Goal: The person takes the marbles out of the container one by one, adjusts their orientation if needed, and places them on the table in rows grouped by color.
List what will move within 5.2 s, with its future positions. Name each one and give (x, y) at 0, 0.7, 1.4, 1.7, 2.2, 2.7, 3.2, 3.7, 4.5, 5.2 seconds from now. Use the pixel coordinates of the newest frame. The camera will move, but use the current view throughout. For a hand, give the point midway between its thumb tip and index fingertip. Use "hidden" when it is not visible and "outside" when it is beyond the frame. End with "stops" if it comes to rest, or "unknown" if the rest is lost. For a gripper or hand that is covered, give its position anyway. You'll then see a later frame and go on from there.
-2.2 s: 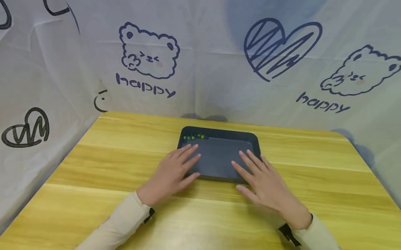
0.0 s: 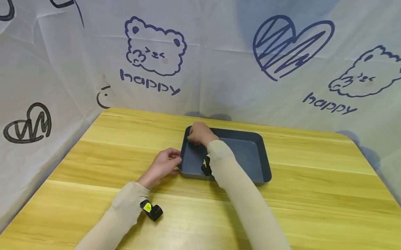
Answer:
blue glass marble: hidden hidden hidden (195, 126) (199, 124) (200, 142) (201, 159) (197, 171) (187, 186) (188, 194)
right hand: (190, 140) (188, 141) (190, 132) (194, 125) (199, 125) (199, 142) (201, 158) (197, 168) (187, 183) (187, 191)

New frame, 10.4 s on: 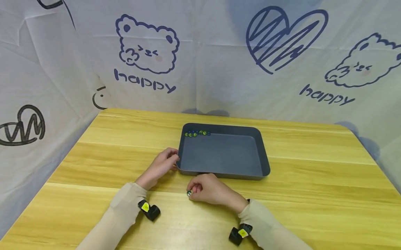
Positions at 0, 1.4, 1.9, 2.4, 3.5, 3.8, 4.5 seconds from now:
blue glass marble: (209, 134) (209, 134) (209, 134) (208, 134) (211, 136) (210, 132) (211, 121)
right hand: (189, 191) (215, 134) (212, 132) (209, 134) (209, 135) (210, 134) (208, 121)

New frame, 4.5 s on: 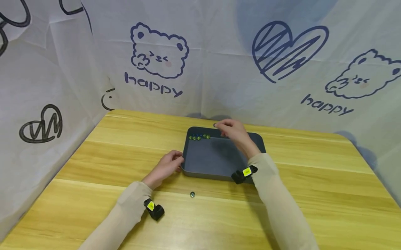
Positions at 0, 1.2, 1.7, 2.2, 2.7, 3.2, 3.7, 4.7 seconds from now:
blue glass marble: (216, 125) (221, 167) (216, 178) (212, 190) (213, 194) stops
right hand: (213, 125) (219, 167) (215, 177) (211, 188) (211, 192) stops

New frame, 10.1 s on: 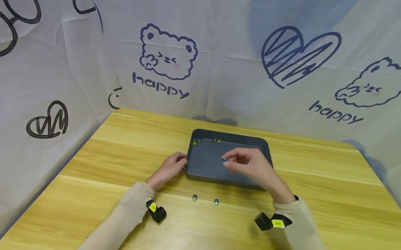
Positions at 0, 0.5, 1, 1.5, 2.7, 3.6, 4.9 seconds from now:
blue glass marble: (224, 160) (237, 180) (241, 187) (236, 195) (237, 204) stops
right hand: (221, 160) (234, 178) (238, 184) (234, 193) (234, 202) stops

